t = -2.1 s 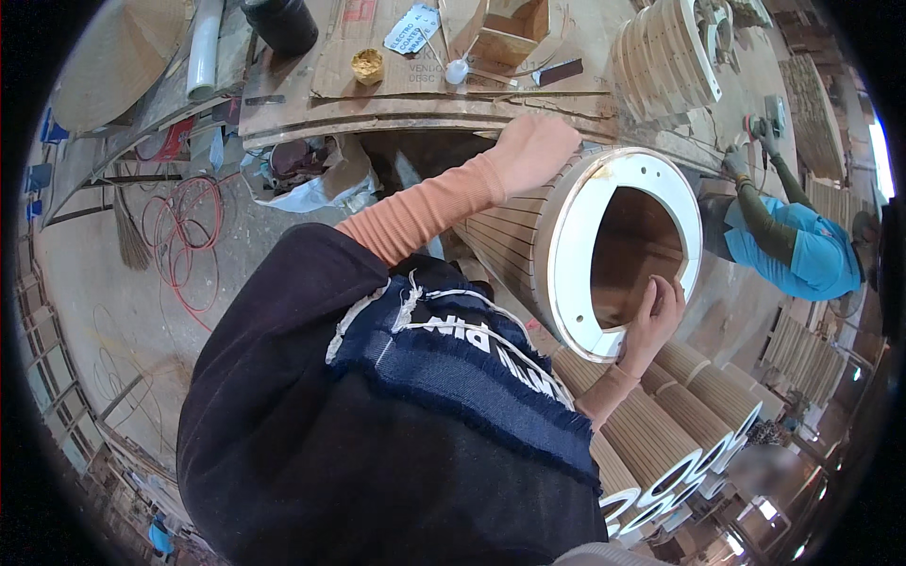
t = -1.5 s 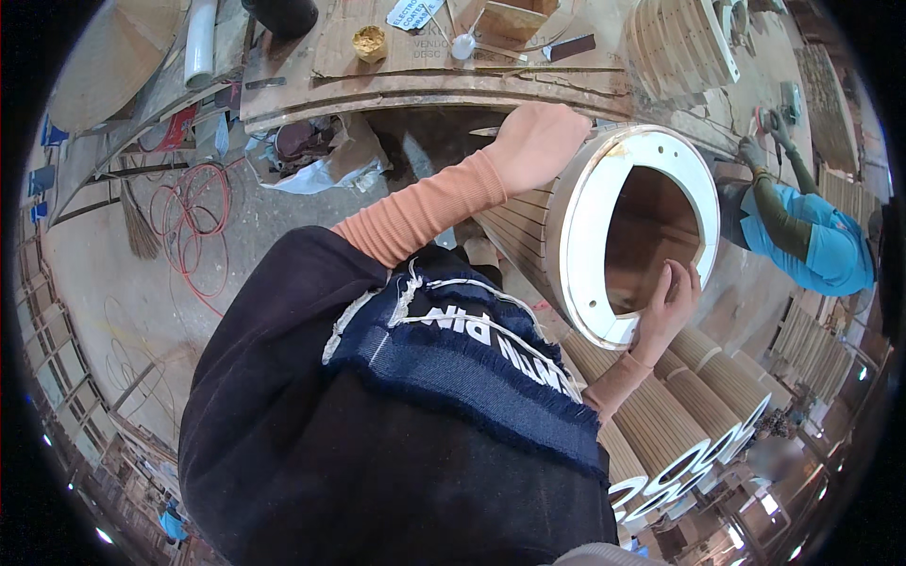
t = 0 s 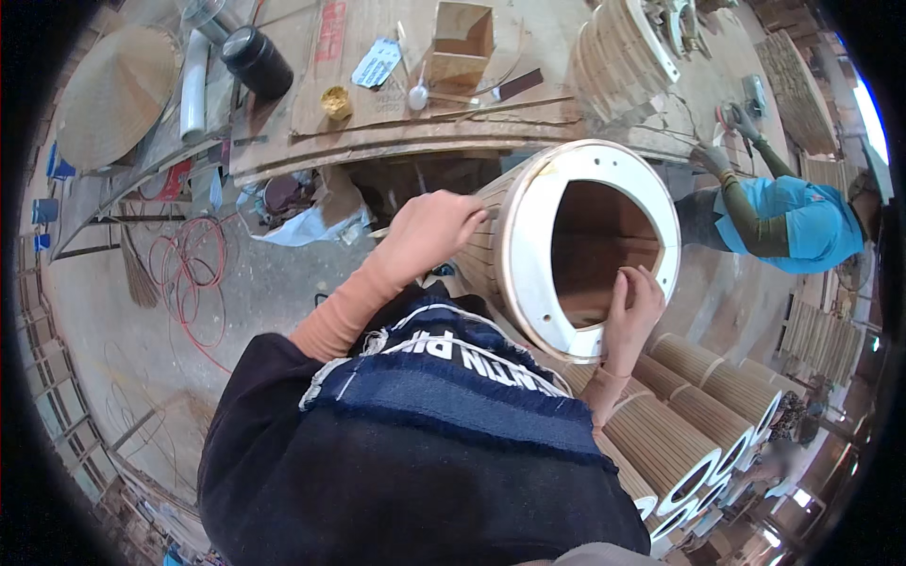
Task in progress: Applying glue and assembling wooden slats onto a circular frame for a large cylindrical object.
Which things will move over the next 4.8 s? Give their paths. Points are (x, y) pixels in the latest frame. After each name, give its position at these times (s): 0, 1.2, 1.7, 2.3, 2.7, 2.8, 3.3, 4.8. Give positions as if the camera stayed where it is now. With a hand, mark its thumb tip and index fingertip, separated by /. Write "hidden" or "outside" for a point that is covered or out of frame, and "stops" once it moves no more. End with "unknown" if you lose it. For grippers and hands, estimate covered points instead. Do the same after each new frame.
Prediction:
slatted wooden cylinder with white ring end: (573, 250) (587, 237) (587, 231) (587, 206) (587, 210) (589, 209) (586, 210) (612, 220)
thin metal knife blade: (488, 214) hidden hidden (498, 154) (495, 141) (493, 139) (483, 135) (369, 56)
left hand: (481, 217)/(475, 216) (618, 149)/(613, 150) (589, 145)/(583, 139) (511, 120)/(508, 117) (506, 107)/(501, 106) (505, 106)/(501, 105) (496, 102)/(492, 100) (448, 61)/(444, 59)
right hand: (622, 278)/(627, 271) (644, 298)/(670, 288) (644, 296)/(670, 287) (545, 204)/(559, 166) (546, 208)/(549, 173) (551, 206)/(557, 168) (551, 206)/(549, 176) (616, 212)/(643, 184)

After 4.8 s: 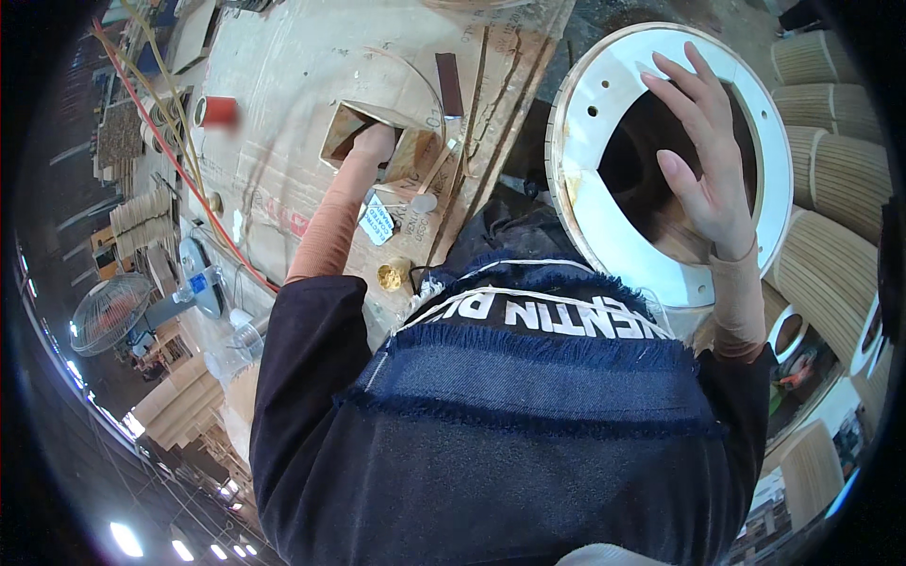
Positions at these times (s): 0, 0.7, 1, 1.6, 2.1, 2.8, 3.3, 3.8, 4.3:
slatted wooden cylinder with white ring end: (668, 170) (670, 171) (667, 177) (670, 178) (673, 168) (682, 172) (684, 186) (682, 180) (666, 173)
left hand: (393, 137)/(389, 137) (370, 132)/(365, 131) (520, 169)/(523, 159) (551, 176)/(544, 154) (558, 172)/(542, 152) (558, 171)/(535, 141) (537, 169)/(522, 141) (540, 168)/(521, 139) (485, 225)/(501, 222)
right hand: (663, 151)/(650, 84) (660, 155)/(641, 92) (651, 154)/(626, 92) (664, 168)/(648, 108) (641, 164)/(627, 109) (661, 174)/(634, 118) (793, 183)/(775, 125) (770, 165)/(750, 126) (774, 148)/(746, 113)

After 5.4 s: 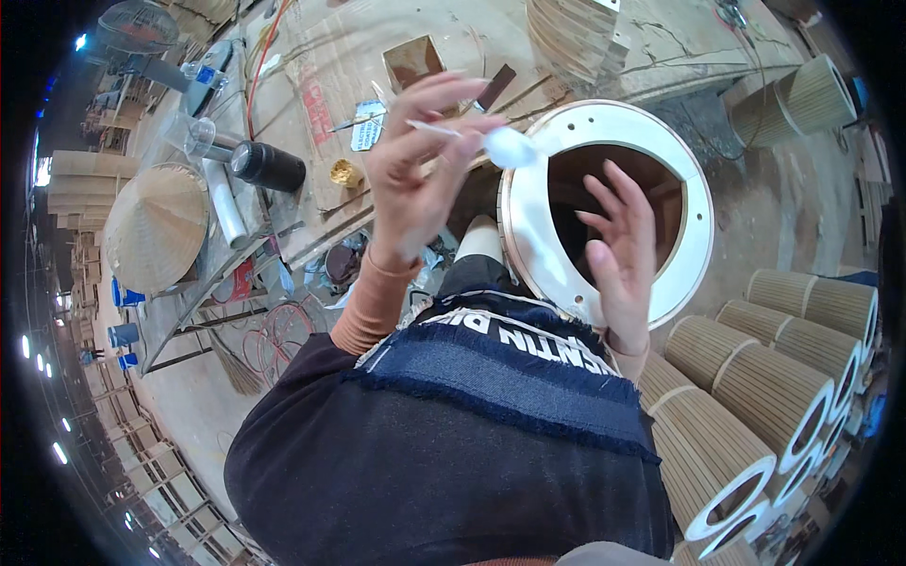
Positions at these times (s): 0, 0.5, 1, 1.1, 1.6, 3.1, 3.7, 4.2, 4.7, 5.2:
small white glue bottle with long nozzle: (507, 147) (659, 251) (672, 145) (663, 128) (654, 142) (633, 148) (637, 147) (633, 146) (632, 145) (646, 140)
left hand: (472, 130)/(486, 114) (524, 152)/(526, 128) (546, 154)/(521, 121) (548, 144)/(522, 121) (558, 169)/(512, 120) unknown
right hand: (596, 241)/(620, 172) (690, 238)/(648, 217) (694, 131)/(668, 132) (682, 114)/(656, 115) (658, 121)/(642, 130) (630, 134)/(628, 146) (631, 132)/(630, 142) (630, 130)/(628, 140) (631, 129)/(628, 142) (655, 120)/(641, 134)

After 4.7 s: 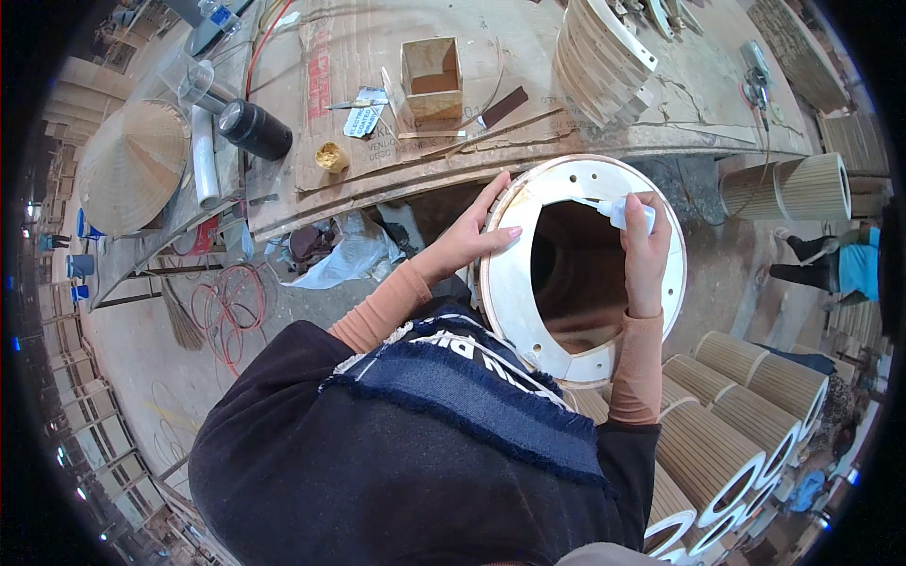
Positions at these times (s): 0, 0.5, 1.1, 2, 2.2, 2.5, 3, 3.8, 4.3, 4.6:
small white glue bottle with long nozzle: (628, 214) (643, 212) (718, 232) (713, 231) (720, 235) (716, 227) (710, 217) (706, 212) stops
right hand: (632, 196)/(624, 206) (658, 195)/(639, 202) (744, 235)/(711, 244) (738, 234)/(706, 236) (744, 238)/(712, 242) (738, 230)/(709, 232) (731, 217)/(704, 221) (726, 210)/(699, 224) stops

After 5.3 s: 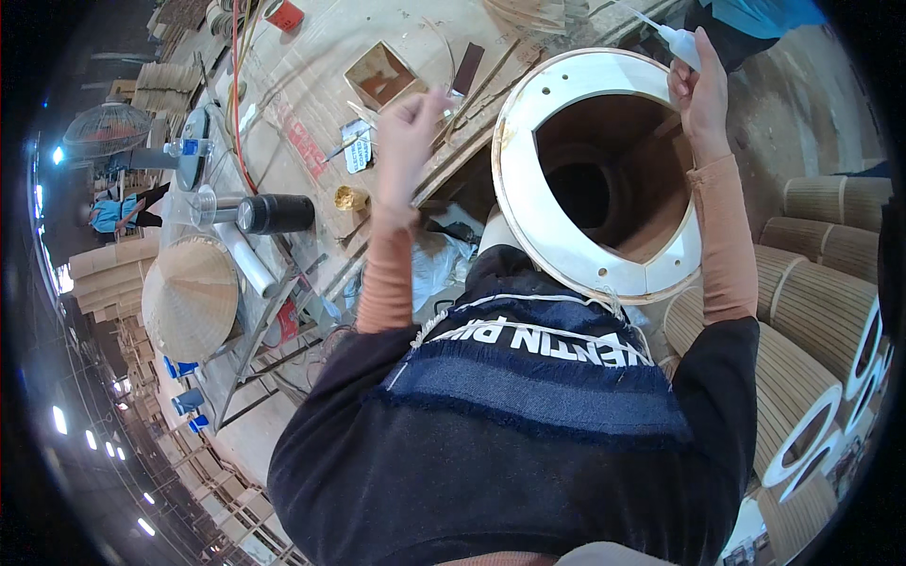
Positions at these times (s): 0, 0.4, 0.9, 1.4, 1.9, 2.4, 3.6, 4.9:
small white glue bottle with long nozzle: (682, 48) (680, 47) (679, 47) (666, 50) (662, 54) (662, 58) (618, 96) (616, 96)
left hand: (436, 97)/(440, 94) (504, 133)/(503, 113) (491, 128)/(502, 114) (496, 138)/(506, 115) (510, 157)/(505, 115) (509, 164)/(502, 130) (508, 176)/(502, 139) unknown
right hand: (700, 35)/(680, 45) (699, 35)/(674, 42) (695, 34)/(670, 37) (682, 34)/(656, 38) (678, 36)/(652, 42) (681, 41)/(650, 44) (610, 71)/(609, 92) (606, 72)/(608, 92)

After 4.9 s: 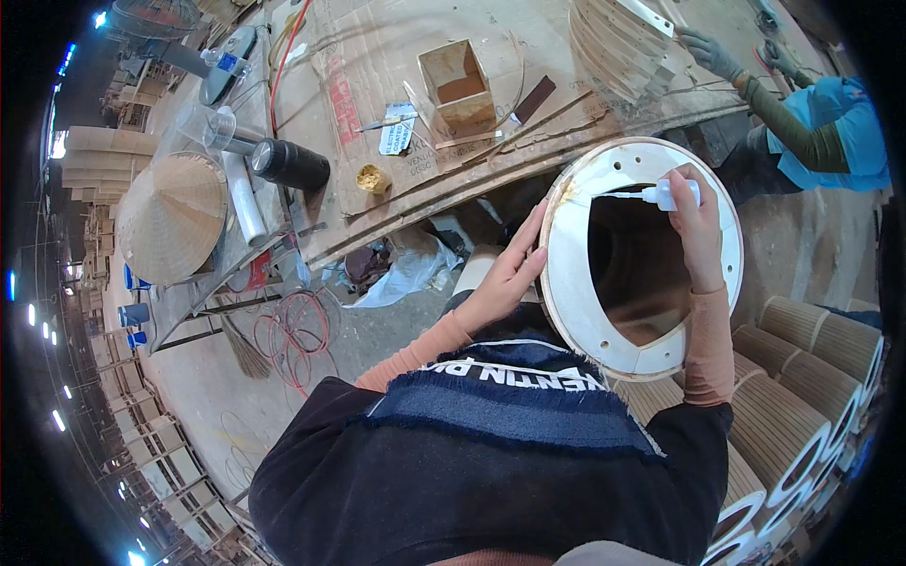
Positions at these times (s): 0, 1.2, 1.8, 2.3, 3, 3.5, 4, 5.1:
slatted wooden cylinder with white ring end: hidden hidden hidden hidden (638, 259) (645, 252) (644, 237) (642, 239)
small white glue bottle with long nozzle: (674, 195) (670, 200) (666, 202) (665, 205) (702, 173) (705, 192) (682, 204) (713, 204)
right hand: (676, 172)/(668, 188) (670, 177)/(663, 192) (666, 181)/(660, 197) (664, 183)/(659, 198) (721, 164)/(697, 159) (712, 184)/(696, 178) (680, 194)/(672, 199) (728, 196)/(710, 195)

